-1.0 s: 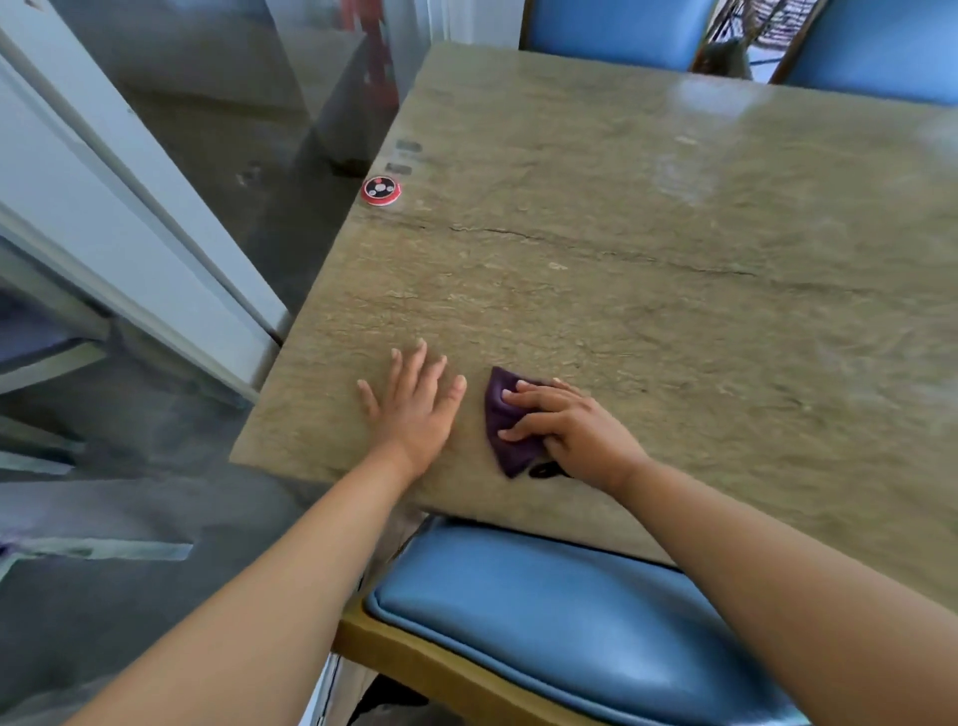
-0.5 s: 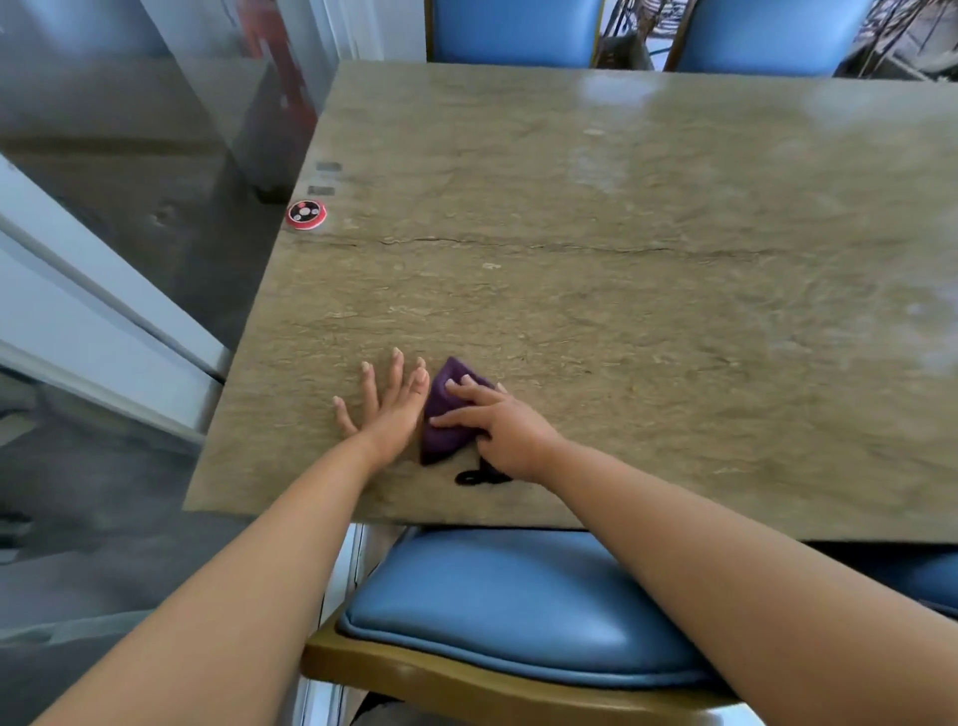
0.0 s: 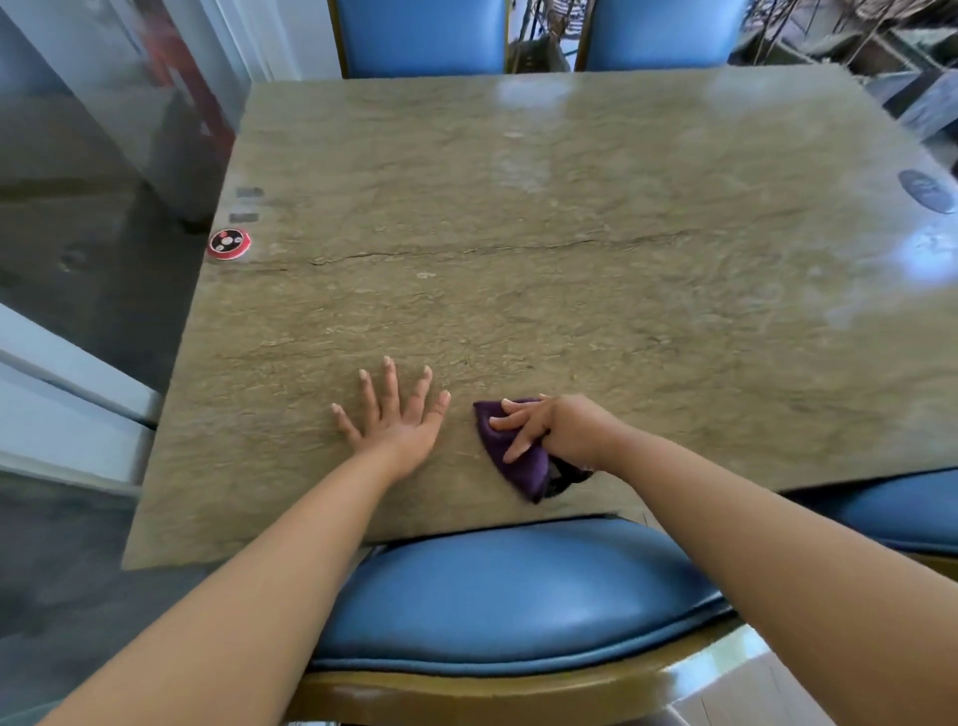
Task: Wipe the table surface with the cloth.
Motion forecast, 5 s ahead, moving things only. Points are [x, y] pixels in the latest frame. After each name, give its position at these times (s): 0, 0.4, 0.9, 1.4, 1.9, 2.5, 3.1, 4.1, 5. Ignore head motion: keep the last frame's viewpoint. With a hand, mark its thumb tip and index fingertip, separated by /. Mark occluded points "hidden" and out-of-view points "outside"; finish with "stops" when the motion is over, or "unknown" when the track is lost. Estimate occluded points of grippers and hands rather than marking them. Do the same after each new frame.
purple cloth: [521, 448] [536, 466] [656, 398] [593, 356] [565, 368] [728, 524] [722, 387] [487, 316] [544, 481]
left hand: [448, 392]/[427, 365] [485, 394]/[459, 357] [543, 404]/[516, 360] [531, 390]/[517, 360] [537, 376]/[519, 361] [615, 404]/[586, 362] [647, 418]/[618, 372] [395, 398]/[350, 383] [493, 362]/[437, 360]
right hand: [547, 436]/[506, 447] [562, 459]/[522, 485] [681, 423]/[642, 379] [616, 379]/[574, 343] [594, 378]/[547, 357] [724, 512]/[691, 503] [716, 414]/[703, 357] [465, 328]/[470, 293] [565, 483]/[517, 500]

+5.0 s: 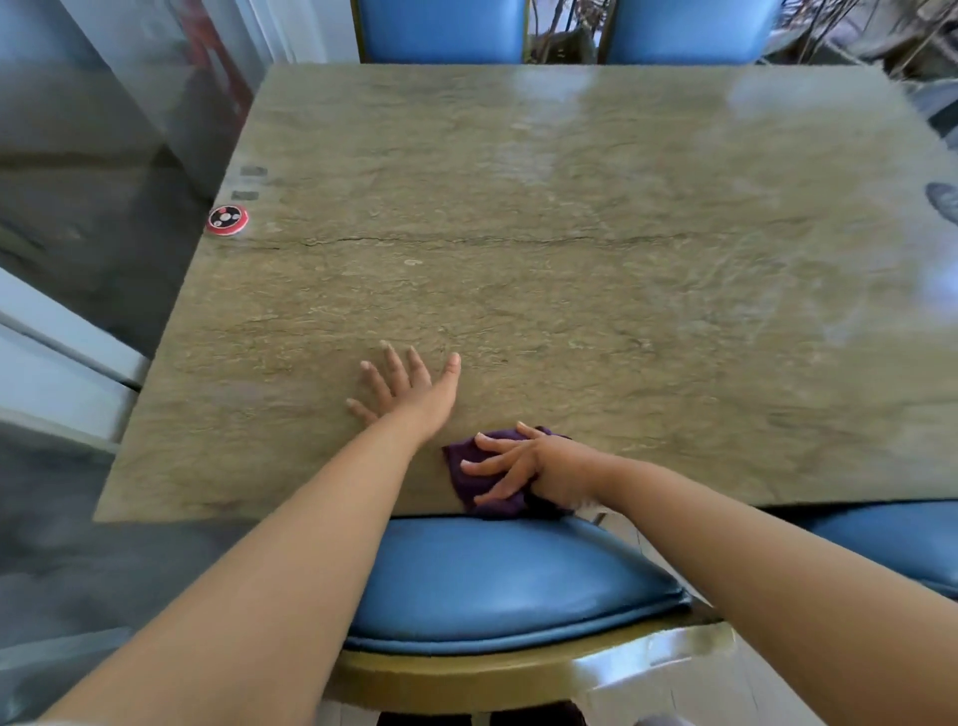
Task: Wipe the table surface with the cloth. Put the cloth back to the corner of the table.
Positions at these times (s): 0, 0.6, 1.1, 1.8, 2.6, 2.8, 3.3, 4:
purple cloth: [503, 475] [649, 420] [756, 390] [710, 569] outside outside outside outside
left hand: [461, 353]/[412, 346] [612, 437]/[544, 357] [631, 455]/[550, 356] [591, 425]/[543, 367] [954, 382]/[942, 365] outside outside outside
right hand: [524, 479]/[474, 491] [660, 447]/[612, 411] [748, 411]/[736, 362] [720, 566]/[683, 554] outside outside outside outside

